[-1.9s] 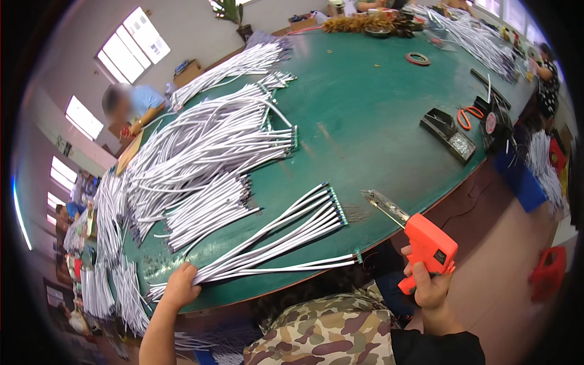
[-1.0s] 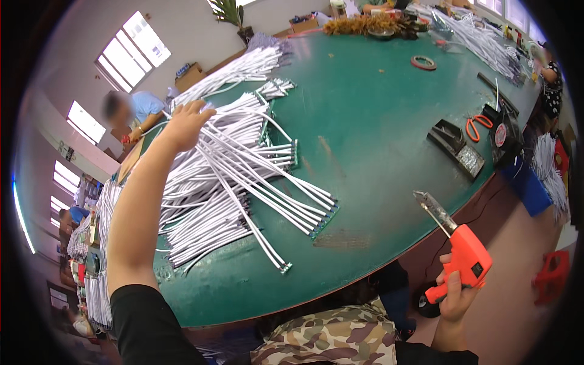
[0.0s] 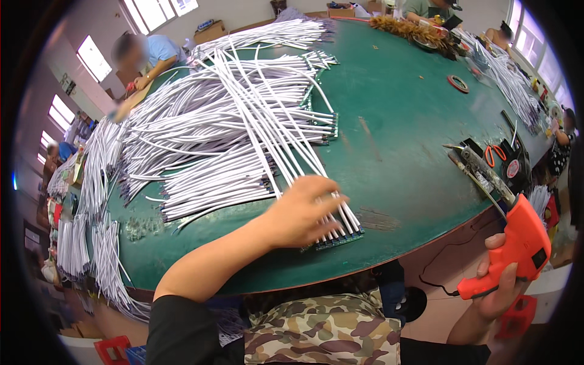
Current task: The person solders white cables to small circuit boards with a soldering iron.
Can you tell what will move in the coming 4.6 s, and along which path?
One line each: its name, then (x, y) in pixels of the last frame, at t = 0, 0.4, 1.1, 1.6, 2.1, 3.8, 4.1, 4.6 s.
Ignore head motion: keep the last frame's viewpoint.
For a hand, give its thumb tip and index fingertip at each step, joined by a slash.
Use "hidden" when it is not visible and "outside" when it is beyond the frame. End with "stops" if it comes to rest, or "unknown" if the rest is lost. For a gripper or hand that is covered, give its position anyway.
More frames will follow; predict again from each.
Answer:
orange soldering gun: (522, 235) (447, 232) (455, 244) (458, 244) (454, 241) (436, 233) (438, 233) (444, 234)
pair of long white cables on a small board: (259, 155) (265, 161) (249, 161) (259, 165) (261, 156) stops
left hand: (334, 224)/(344, 200) (292, 210)/(276, 177) (271, 206)/(260, 177) (285, 213)/(282, 190) (255, 203)/(244, 173) (244, 171)/(245, 166) (243, 167)/(244, 165) (244, 175)/(246, 166)
right hand: (516, 266)/(511, 231) (440, 260)/(437, 225) (447, 270)/(443, 242) (448, 268)/(447, 239) (446, 266)/(444, 238) (428, 259)/(432, 230) (428, 257)/(435, 227) (434, 258)/(440, 229)

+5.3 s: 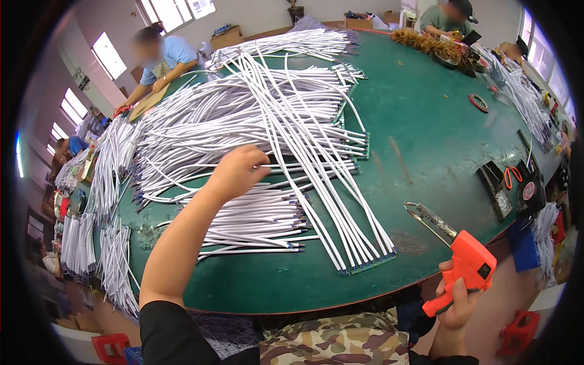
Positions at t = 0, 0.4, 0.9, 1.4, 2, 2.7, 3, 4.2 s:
pair of long white cables on a small board: (285, 171) (294, 171) stops
pile of short white cables: (251, 217) (251, 217) (251, 217) (251, 217) (251, 217) (233, 225) (233, 224) (237, 227)
few long white cables on a small board: (251, 169) (250, 173) (248, 172) (256, 170) (247, 167) (238, 181) (238, 181) (237, 172)
left hand: (265, 170)/(265, 163) (284, 194)/(290, 185) (275, 171)/(286, 165) (248, 169)/(249, 163) (234, 168)/(241, 164) (240, 202)/(240, 193) (243, 209)/(242, 195) (195, 185)/(191, 178)

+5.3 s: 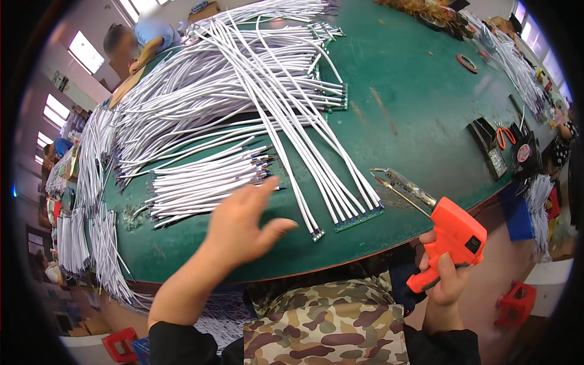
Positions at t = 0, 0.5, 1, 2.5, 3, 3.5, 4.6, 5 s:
orange soldering gun: (454, 228) (443, 222) (448, 218) (458, 217) (460, 221) (459, 227) (421, 258) (418, 267)
long white cables on a green circuit strip: (292, 123) (292, 123) (284, 121) (280, 122) (283, 136) stops
pair of long white cables on a small board: (274, 137) (286, 138) (278, 151) stops
left hand: (293, 224)/(273, 180) (307, 223)/(312, 191) (350, 229)/(366, 201) (363, 220)/(367, 194) (347, 222)/(354, 196) (226, 202)/(227, 194) (278, 236)/(287, 223) (278, 247)/(278, 231)
right hand: (443, 255)/(446, 221) (432, 248)/(433, 215) (437, 241)/(437, 213) (452, 241)/(448, 212) (453, 246)/(450, 215) (453, 251)/(449, 221) (411, 287)/(411, 254) (405, 297)/(402, 271)

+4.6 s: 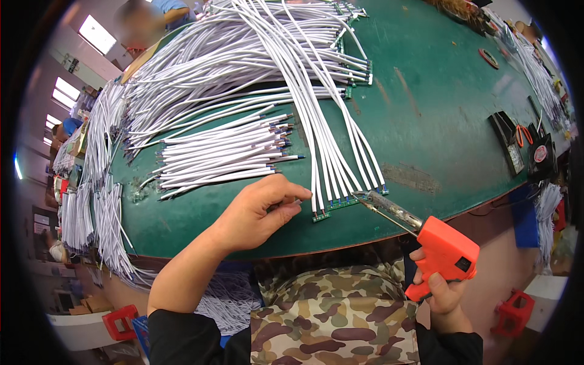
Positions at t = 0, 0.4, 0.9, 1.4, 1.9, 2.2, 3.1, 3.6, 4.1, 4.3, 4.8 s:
orange soldering gun: (443, 246) (438, 256) (425, 264) (409, 276) (401, 279) (401, 278) (397, 282) (405, 283) (414, 276) (417, 275) (419, 274)
short white cable: hidden hidden hidden hidden hidden hidden hidden hidden hidden (222, 182) (250, 236)
left hand: (296, 211)/(307, 197) (294, 223)/(297, 206) (296, 236)/(306, 226) (294, 236)/(311, 223) (293, 235)/(309, 224) (293, 235)/(309, 223) (295, 236)/(309, 225) (293, 235)/(309, 223) (258, 184)/(263, 171) (254, 179)/(262, 167) (293, 236)/(316, 221)
right hand: (430, 277)/(432, 242) (423, 287)/(422, 259) (406, 302)/(402, 264) (395, 293)/(396, 287) (393, 290)/(389, 277) (394, 289)/(390, 277) (379, 296)/(395, 265) (400, 291)/(396, 280) (404, 289)/(401, 283) (403, 289)/(401, 282) (398, 295)/(412, 263)

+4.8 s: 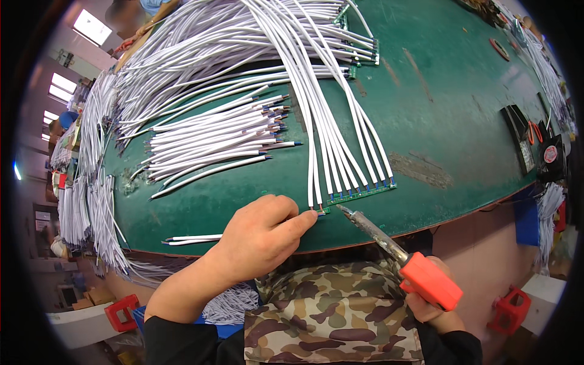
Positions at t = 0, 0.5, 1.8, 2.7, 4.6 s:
orange soldering gun: (424, 276) (417, 274) (419, 277) (411, 277) (429, 271)
left hand: (289, 231)/(314, 216) (291, 229)/(314, 214) (292, 231)/(315, 215) (292, 232)/(318, 216) (273, 194)/(288, 181)
right hand: (401, 295)/(418, 263) (401, 291)/(402, 283) (407, 288)/(404, 284) (399, 289)/(399, 283) (412, 286)/(413, 280)

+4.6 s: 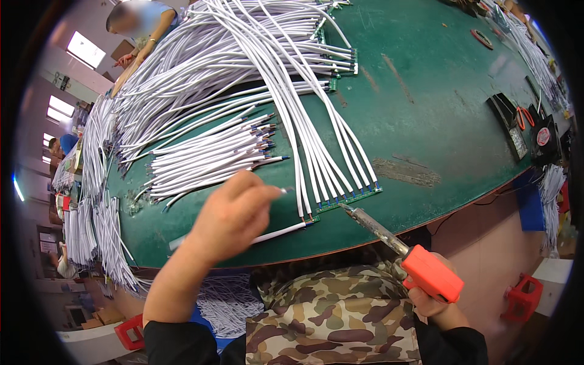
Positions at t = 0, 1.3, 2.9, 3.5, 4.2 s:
orange soldering gun: (425, 269) (409, 268) (410, 270) (415, 270) (420, 267)
short white cable: (226, 216) hidden (246, 232) (244, 226) (246, 223)
right hand: (408, 285)/(410, 279) (395, 282)/(397, 278) (398, 282)/(396, 271) (400, 282)/(400, 278) (405, 282)/(408, 274)

